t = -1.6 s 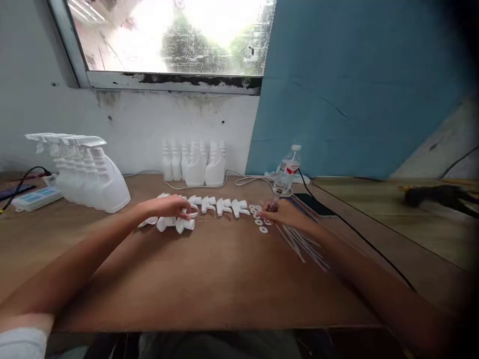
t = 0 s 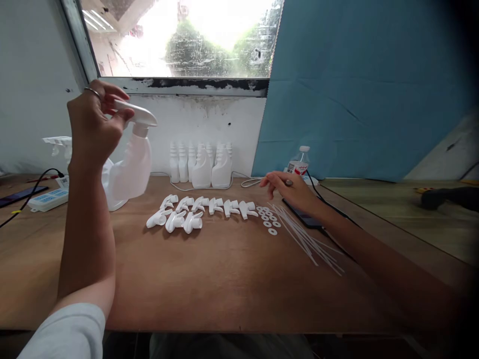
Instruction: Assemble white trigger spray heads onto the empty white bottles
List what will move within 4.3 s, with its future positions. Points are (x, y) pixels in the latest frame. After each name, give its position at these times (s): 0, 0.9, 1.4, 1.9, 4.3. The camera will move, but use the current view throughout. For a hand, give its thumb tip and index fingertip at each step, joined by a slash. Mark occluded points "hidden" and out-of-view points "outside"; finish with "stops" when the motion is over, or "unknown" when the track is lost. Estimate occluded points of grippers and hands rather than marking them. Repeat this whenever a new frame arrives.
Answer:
white plastic bottle: (134, 170) (214, 157) (201, 171) (188, 184) (186, 170)
white trigger spray head: (138, 116) (301, 96) (284, 133) (265, 169) (450, 78)
small screwdriver: (287, 182) (315, 124) (311, 143) (287, 157) (382, 138)
left hand: (135, 113)/(128, 96) (214, 161)/(210, 134) (198, 162)/(203, 151) (189, 171)/(199, 172) (180, 154)/(178, 150)
right hand: (267, 173)/(263, 188) (275, 112)/(280, 124) (261, 156)/(263, 132) (249, 175)/(241, 159) (372, 105)/(409, 88)

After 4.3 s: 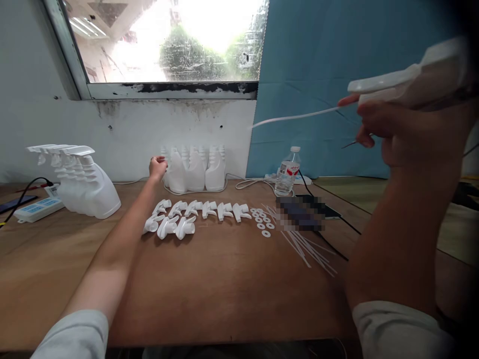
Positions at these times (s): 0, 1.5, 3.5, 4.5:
white trigger spray head: (415, 82) (211, 250) (207, 243) (208, 248)
thin white dip tube: (296, 117) (295, 230) hidden hidden
small screwdriver: (359, 141) (284, 206) hidden (254, 249)
left hand: (171, 159)/(170, 156) (218, 251)/(218, 249) (206, 225)/(212, 236) (214, 234)/(210, 239)
right hand: (346, 108)/(380, 92) (266, 215)/(280, 220) unknown

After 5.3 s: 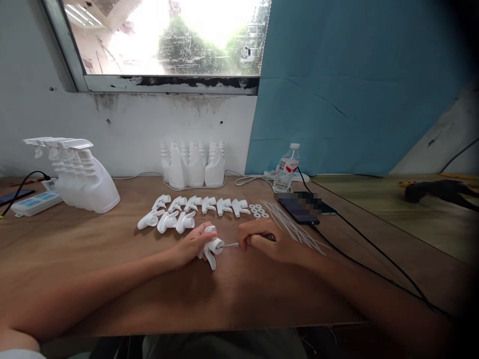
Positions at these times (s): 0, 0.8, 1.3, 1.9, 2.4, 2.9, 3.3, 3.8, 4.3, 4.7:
white trigger spray head: (210, 245) (204, 234) (209, 234) (210, 237) stops
small screwdriver: (251, 240) (246, 242) (240, 255) (249, 247) (297, 202) (292, 208) (290, 207) (284, 202) (283, 203) (280, 202)
small white ring washer: hidden hidden hidden hidden (270, 221) (272, 223) (273, 228) stops
left hand: (218, 232)/(212, 235) (209, 224)/(207, 231) (210, 218)/(212, 227) (211, 219)/(216, 230) stops
right hand: (251, 239)/(248, 254) (246, 239)/(237, 249) (234, 257)/(217, 242) (240, 250)/(219, 247) (278, 208)/(277, 224) (276, 214)/(280, 229) (279, 199)/(284, 227) (274, 201)/(281, 227) (274, 199)/(276, 222) (268, 201)/(267, 220)

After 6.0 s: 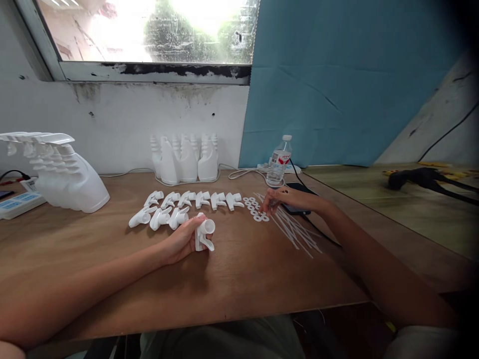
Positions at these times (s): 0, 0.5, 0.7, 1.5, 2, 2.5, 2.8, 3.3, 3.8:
white trigger spray head: (204, 233) (205, 233) (204, 233) (205, 233) (205, 234) (204, 233) (204, 234) (206, 232) (214, 229)
left hand: (206, 215)/(208, 229) (206, 215)/(208, 229) (206, 215)/(208, 229) (207, 215)/(208, 229) (206, 215)/(208, 229) (206, 215)/(208, 228) (207, 215)/(208, 229) (204, 216)/(208, 224) (215, 231)/(217, 219)
right hand: (265, 189)/(266, 213) (267, 186)/(267, 209) (266, 186)/(265, 207) (265, 187)/(264, 207) (265, 186)/(267, 210) (266, 185)/(265, 207) (262, 186)/(261, 203) (270, 177)/(267, 201) (273, 176)/(271, 203)

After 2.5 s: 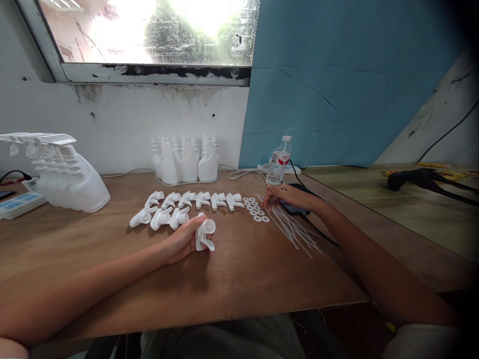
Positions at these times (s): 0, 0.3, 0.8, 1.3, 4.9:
white trigger spray head: (205, 233) (205, 233) (206, 232) (214, 230) (200, 218)
small screwdriver: (275, 194) (273, 194) (276, 190) (281, 190) (293, 285)
left hand: (207, 215)/(208, 228) (207, 216)/(208, 229) (205, 216)/(209, 224) (216, 231)/(217, 219) (78, 180)/(78, 190)
right hand: (266, 186)/(265, 208) (262, 187)/(261, 203) (270, 177)/(267, 201) (273, 177)/(271, 203) (283, 270)/(268, 280)

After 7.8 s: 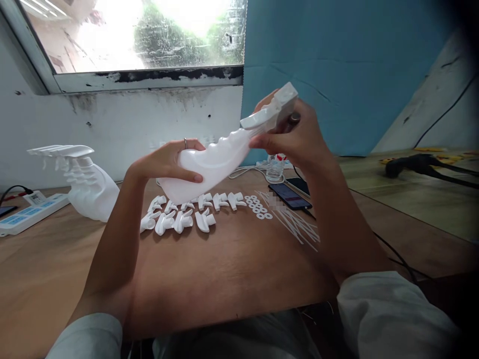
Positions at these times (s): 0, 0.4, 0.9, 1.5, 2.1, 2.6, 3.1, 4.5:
small screwdriver: (294, 119) (280, 134) (363, 87) (349, 92) (261, 136) (243, 149) (235, 165) (278, 177)
white plastic bottle: (201, 169) (178, 185) (196, 159) (210, 169) stops
white trigger spray head: (274, 110) (263, 147) (336, 86) (334, 88) (250, 139) (213, 133) (209, 139) (214, 247)
thin white dip tube: hidden hidden (260, 102) (268, 111) hidden hidden hidden (295, 201)
left hand: (201, 179)/(206, 157) (177, 179)/(194, 177) (200, 158)/(192, 151) (216, 172)/(206, 163) (231, 138)/(230, 129) (207, 140)/(208, 124) (220, 136)/(209, 144) (218, 221)/(218, 238)
right hand: (247, 145)/(257, 125) (247, 159)/(247, 148) (303, 106)/(318, 86) (307, 110)/(332, 82) (256, 146)/(252, 125) (223, 148)/(234, 150) (204, 160)/(237, 168) (267, 175)/(274, 186)

